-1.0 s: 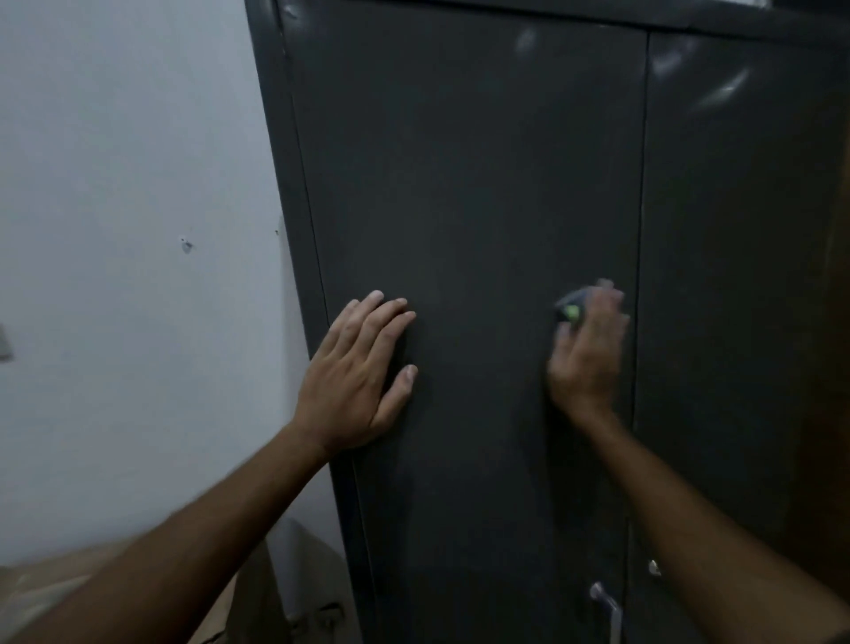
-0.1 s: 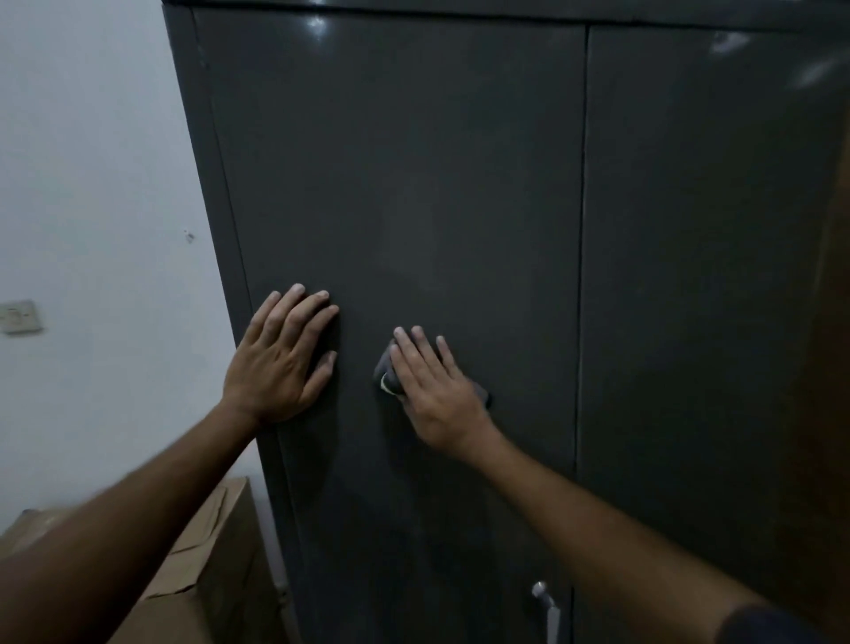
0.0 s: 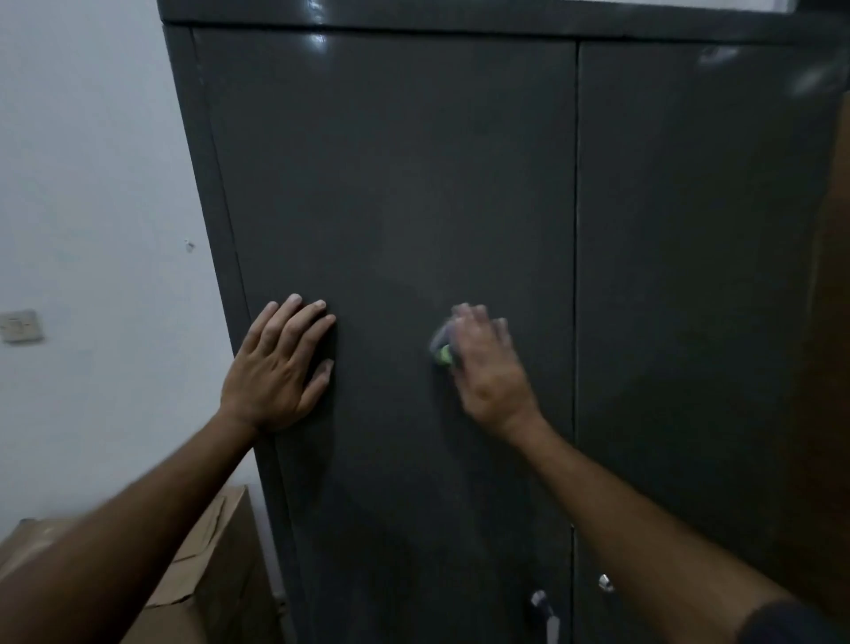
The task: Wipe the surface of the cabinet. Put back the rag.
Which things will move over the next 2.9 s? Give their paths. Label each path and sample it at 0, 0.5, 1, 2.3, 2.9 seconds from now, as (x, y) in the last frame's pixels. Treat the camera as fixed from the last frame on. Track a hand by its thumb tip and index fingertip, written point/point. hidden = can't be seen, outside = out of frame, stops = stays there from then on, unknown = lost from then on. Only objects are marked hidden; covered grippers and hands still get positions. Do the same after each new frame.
gray rag with green trim: (460, 348) (499, 426) (257, 456) (26, 543) (30, 545)
left hand: (330, 356)/(323, 305) (337, 370)/(330, 327) (246, 437)/(243, 427) outside outside
right hand: (460, 357)/(467, 315) (500, 413)/(514, 389) (254, 406)/(263, 399) (60, 519)/(71, 510) (46, 547)/(59, 525)

